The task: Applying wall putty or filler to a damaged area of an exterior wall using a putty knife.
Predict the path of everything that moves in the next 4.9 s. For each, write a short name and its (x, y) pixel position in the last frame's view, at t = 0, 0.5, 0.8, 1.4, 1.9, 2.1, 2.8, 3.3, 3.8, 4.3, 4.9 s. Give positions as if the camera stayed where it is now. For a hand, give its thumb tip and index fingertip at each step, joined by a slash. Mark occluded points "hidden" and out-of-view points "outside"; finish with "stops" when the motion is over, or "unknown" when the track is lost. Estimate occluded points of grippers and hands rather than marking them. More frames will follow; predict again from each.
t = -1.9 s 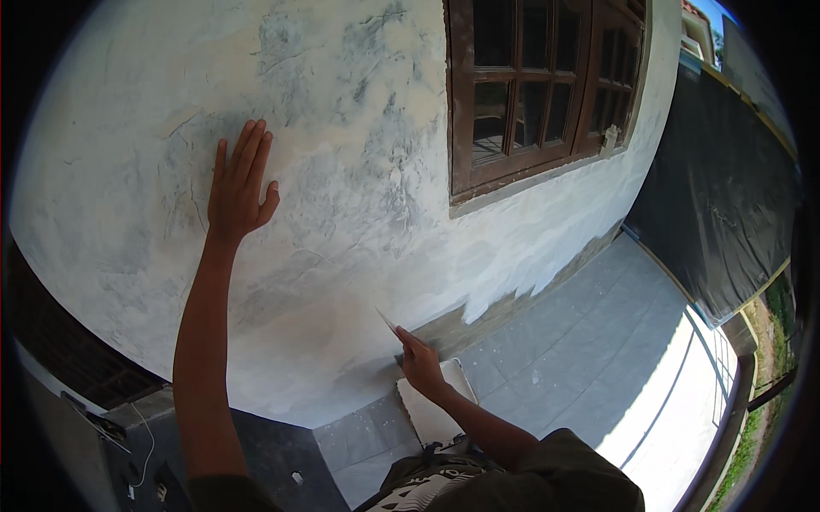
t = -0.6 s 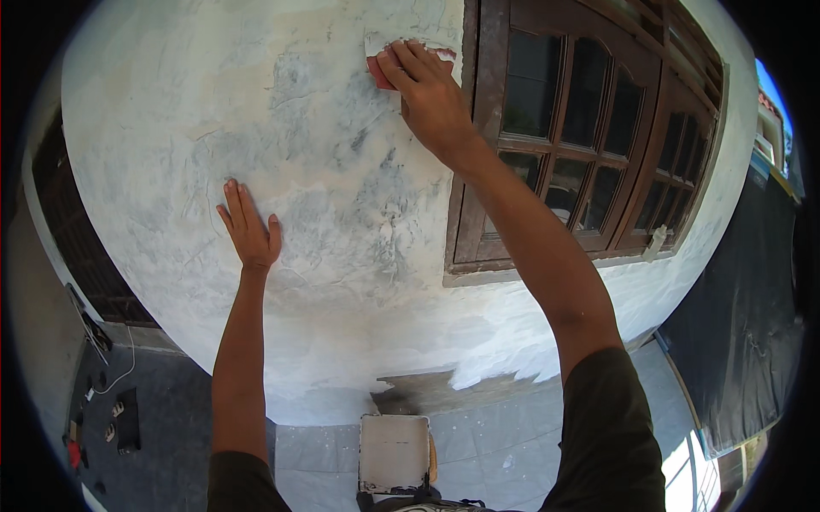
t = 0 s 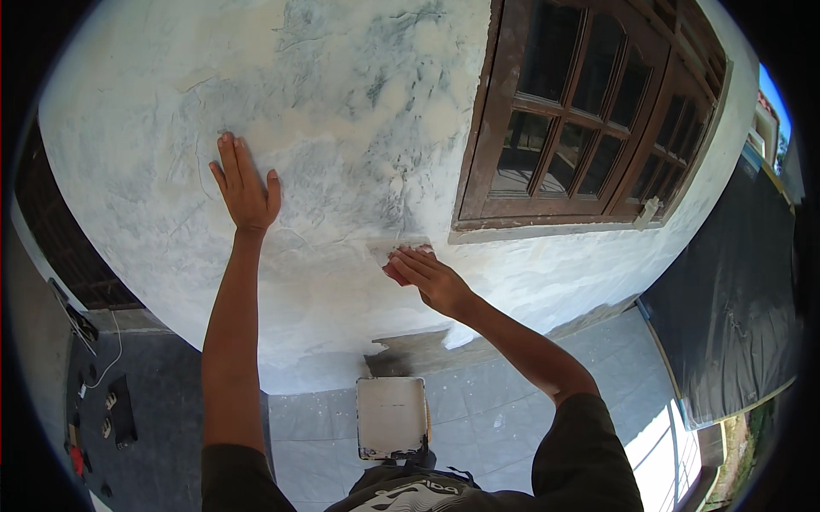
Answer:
red putty scraper: (401, 261) (417, 144) (396, 271) (412, 146) (436, 90) (392, 181) (423, 87) (416, 184) (388, 223) (437, 90) (416, 162)
right hand: (416, 272)/(394, 254) (423, 173)/(400, 144) (416, 286)/(395, 264) (427, 174)/(407, 142) (437, 139)/(430, 98) (403, 214)/(392, 181) (436, 124)/(434, 84) (431, 214)/(425, 179) (398, 247)/(385, 219) (442, 133)/(441, 92) (432, 199)/(427, 160)

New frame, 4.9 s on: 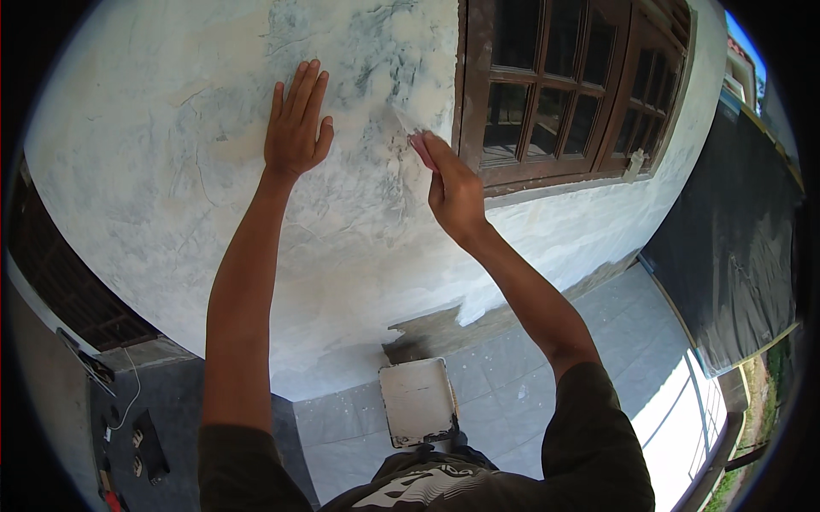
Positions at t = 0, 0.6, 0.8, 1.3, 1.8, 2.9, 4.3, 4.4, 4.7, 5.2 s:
red putty scraper: (415, 140) (398, 254) (452, 126) (380, 129) (422, 74) (416, 128) (424, 79) (399, 95) (356, 225) (389, 128)
right hand: (434, 172)/(426, 135) (421, 273)/(405, 250) (454, 157)/(458, 130) (379, 163)/(380, 123) (429, 108)/(426, 67) (430, 153)/(414, 119) (419, 113)/(437, 74) (397, 130)/(407, 89) (377, 245)/(361, 216) (398, 154)/(386, 124)

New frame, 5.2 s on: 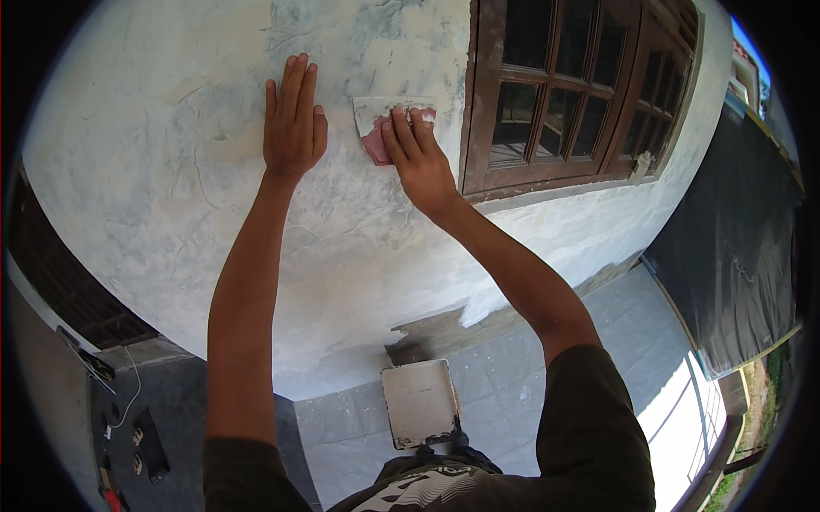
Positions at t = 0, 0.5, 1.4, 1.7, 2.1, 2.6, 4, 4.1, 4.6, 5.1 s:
red putty scraper: (389, 128) (422, 143) (413, 194) (414, 91) (408, 272) (436, 60) (424, 136) (428, 87) (386, 188) (397, 90)
right hand: (400, 155)/(387, 124) (447, 175)/(436, 141) (439, 206)/(417, 183) (430, 122)/(408, 91) (429, 281)/(404, 270) (454, 96)/(445, 54) (443, 161)/(434, 129) (447, 113)/(438, 79) (404, 202)/(381, 181) (407, 119)/(392, 84)

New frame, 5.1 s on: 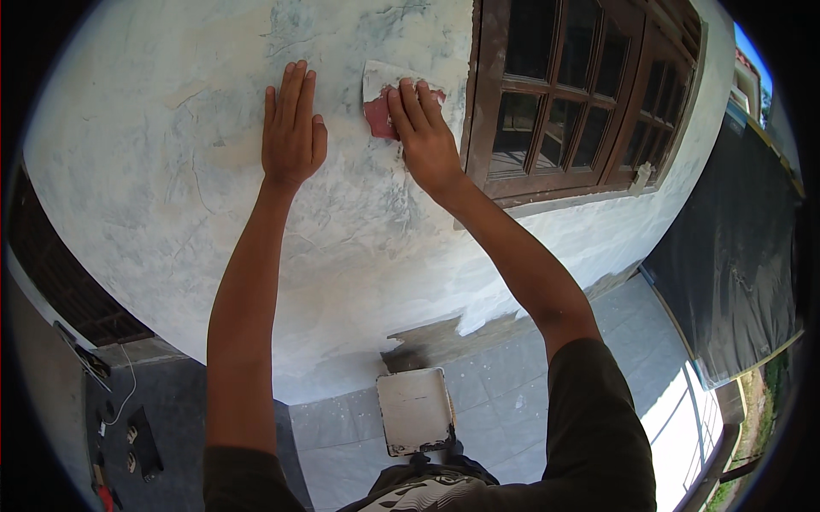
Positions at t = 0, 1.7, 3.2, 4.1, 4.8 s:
red putty scraper: (397, 99) (360, 272) (450, 128) (465, 105) (404, 127)
right hand: (407, 128)/(393, 92) (377, 284)/(365, 258) (445, 160)/(453, 137) (450, 142)/(458, 126) (399, 163)/(414, 129)

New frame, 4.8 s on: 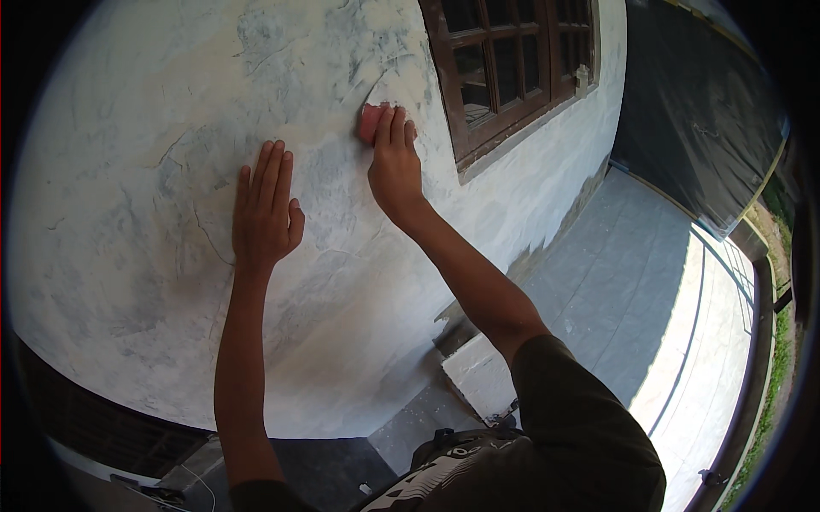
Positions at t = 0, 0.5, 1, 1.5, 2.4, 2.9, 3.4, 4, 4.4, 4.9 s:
red putty scraper: (379, 111) (408, 174) (325, 196) (361, 122) (357, 146) (378, 103) (411, 235) (342, 190) (409, 53) (394, 262)
right hand: (388, 146)/(390, 109) (417, 204)/(414, 181) (347, 230)/(337, 191) (375, 150)/(360, 113) (380, 168)/(357, 136) (397, 135)/(381, 98) (432, 252)/(417, 231) (367, 216)/(354, 181) (409, 95)/(416, 54) (409, 285)/(401, 264)

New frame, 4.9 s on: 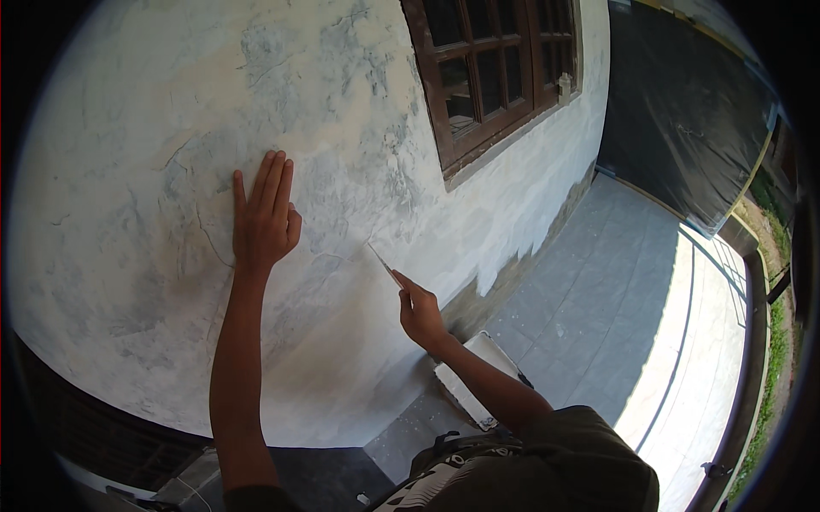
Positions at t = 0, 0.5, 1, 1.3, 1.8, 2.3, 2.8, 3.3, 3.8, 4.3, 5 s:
red putty scraper: (387, 268) (422, 256) (352, 121) (373, 207) (366, 227) (402, 95) (394, 251) (379, 139) (423, 226) (366, 62) (397, 108)
left hand: (282, 204)/(286, 160) (283, 187)/(289, 142) (270, 161)/(274, 114) unknown
right hand: (402, 290)/(394, 269) (431, 269)/(428, 257) (360, 150)/(353, 116) (394, 223)/(382, 207) (389, 246)/(366, 223) (417, 124)/(411, 90) (416, 256)/(390, 244) (396, 158)/(374, 136) (451, 236)/(429, 223) (392, 80)/(364, 55) (423, 127)/(400, 100)

